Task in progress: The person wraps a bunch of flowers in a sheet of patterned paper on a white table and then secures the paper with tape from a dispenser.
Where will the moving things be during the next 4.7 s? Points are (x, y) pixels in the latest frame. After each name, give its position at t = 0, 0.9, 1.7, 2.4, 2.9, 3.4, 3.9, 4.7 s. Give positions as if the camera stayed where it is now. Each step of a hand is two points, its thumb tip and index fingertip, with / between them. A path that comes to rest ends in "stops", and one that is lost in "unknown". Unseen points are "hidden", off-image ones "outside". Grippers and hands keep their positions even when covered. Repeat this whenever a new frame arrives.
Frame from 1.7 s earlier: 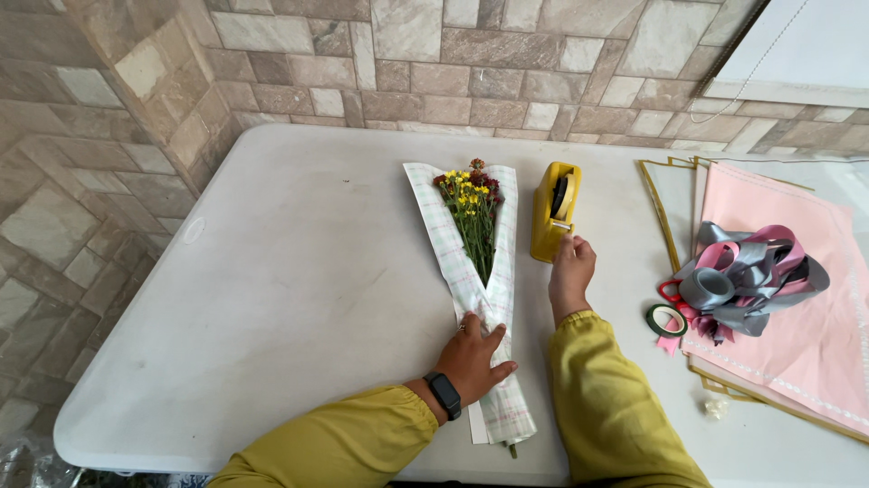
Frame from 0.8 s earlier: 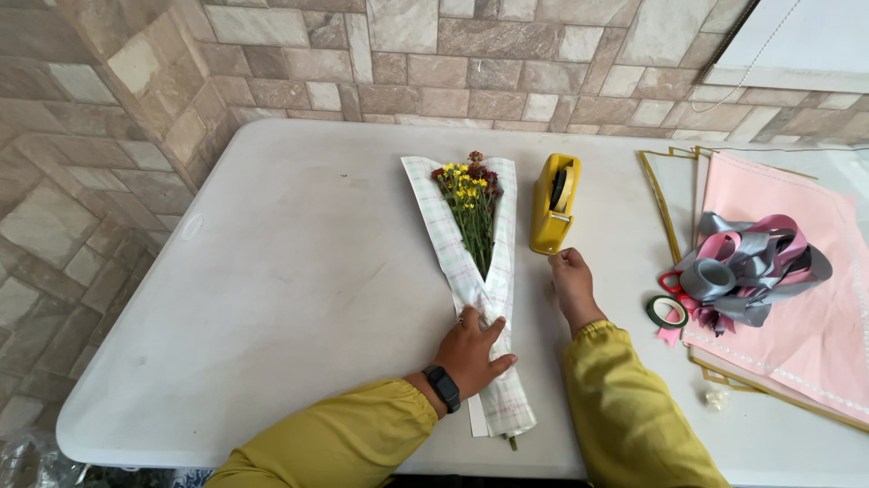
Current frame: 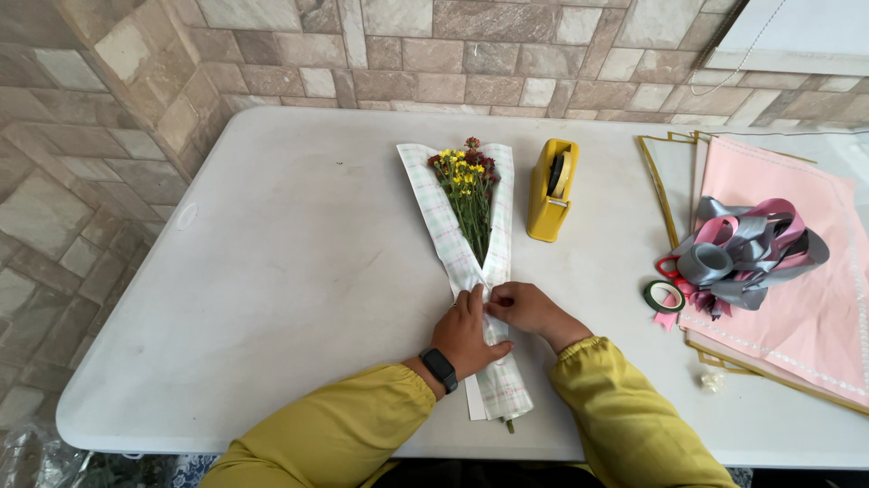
flower bouquet wrapped in patterned paper: (477, 252) (476, 252) (478, 254) (477, 255) (476, 249) (450, 237) (451, 229) (459, 241)
left hand: (511, 347)/(478, 284) (511, 342)/(488, 312) (483, 338)/(479, 304) (496, 302)/(474, 295) (501, 289)/(475, 289) (506, 267)/(474, 277) (495, 268)/(463, 260) (490, 279)/(462, 267)
right hand: (486, 308)/(493, 312) (502, 309)/(505, 309) (478, 329)/(491, 320) (478, 323)/(499, 311) (477, 316)/(499, 299) (473, 318)/(488, 299) (458, 327)/(468, 313) (456, 347)/(471, 333)

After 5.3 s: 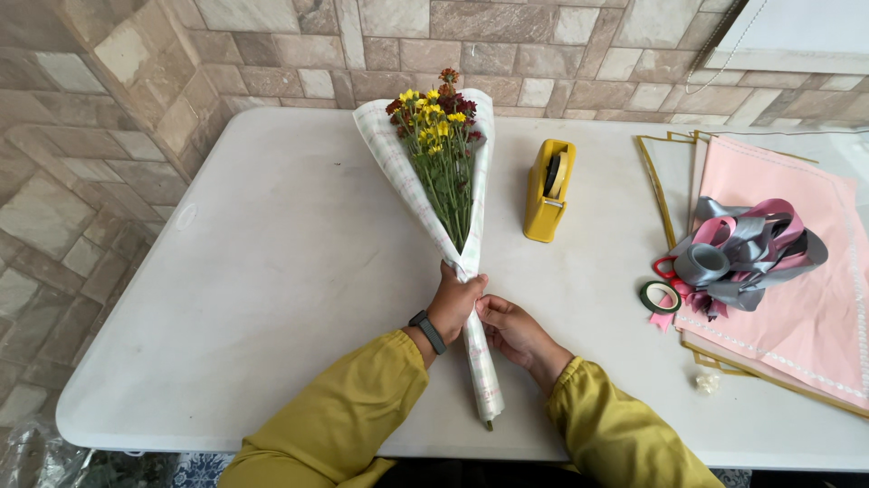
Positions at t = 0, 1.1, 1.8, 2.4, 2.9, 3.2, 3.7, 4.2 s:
flower bouquet wrapped in patterned paper: (455, 237) (462, 243) (462, 241) (468, 237) stops
left hand: (482, 275)/(457, 260) (465, 259)/(477, 282) (478, 287)/(480, 295) (480, 287)/(480, 292) (486, 290)/(487, 294) stops
right hand: (472, 303)/(472, 310) (473, 309)/(474, 307) (476, 317)/(485, 328) (557, 183)/(557, 201) (556, 193)/(554, 197) (557, 194)/(554, 201) (540, 212)/(533, 220) (541, 212)/(538, 215)

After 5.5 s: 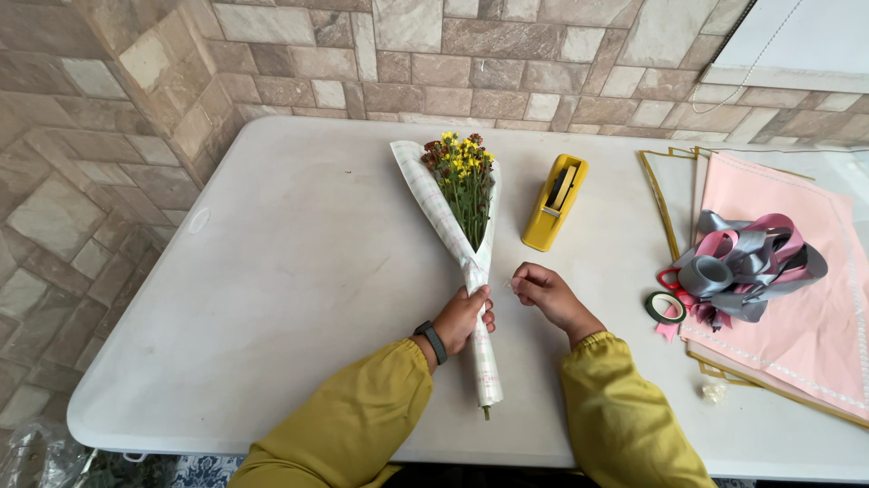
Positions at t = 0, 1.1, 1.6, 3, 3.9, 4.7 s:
flower bouquet wrapped in patterned paper: (470, 241) (490, 248) (474, 239) (490, 242) (479, 239) (477, 241)
left hand: (486, 286)/(486, 292) (520, 320)/(510, 301) (471, 284)/(482, 294) (473, 285)/(494, 314) (470, 283)/(478, 288) (476, 283)/(470, 287)
right hand: (513, 279)/(514, 289) (470, 294)/(490, 312) (492, 298)/(495, 305) (475, 310)/(476, 302) (472, 292)/(472, 289) (470, 287)/(469, 280)

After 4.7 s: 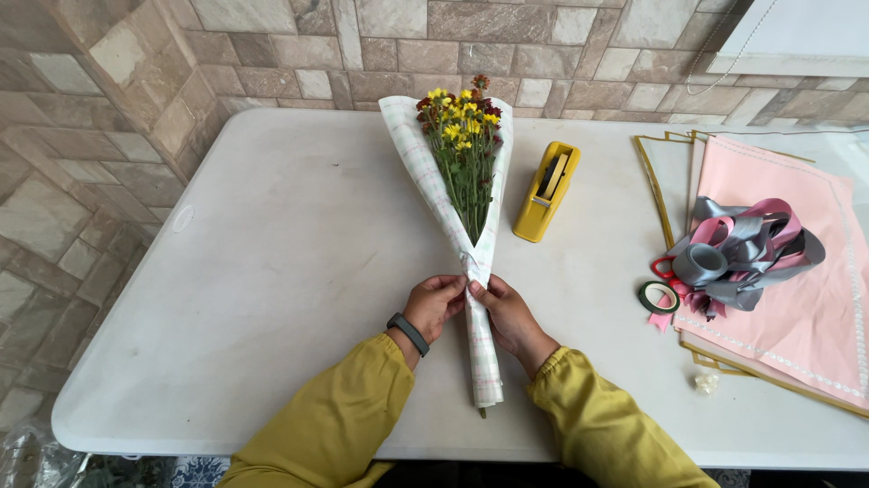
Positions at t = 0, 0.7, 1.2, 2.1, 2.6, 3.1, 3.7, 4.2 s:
flower bouquet wrapped in patterned paper: (471, 232) (475, 252) (463, 264) (520, 291) (515, 294) (523, 308) stops
left hand: (471, 274)/(465, 278) (464, 277)/(463, 283) (355, 213)/(374, 222) (348, 232)/(339, 235) (359, 247)/(332, 239) (372, 249)/(357, 241) (373, 251)/(357, 236) (376, 239)/(379, 232)
right hand: (465, 279)/(464, 271) (458, 314)/(486, 305) (500, 338)/(496, 311) (593, 352)/(585, 321) (596, 351)/(581, 326) (605, 355)/(593, 330) (610, 353)/(594, 331) (600, 358)/(597, 331)

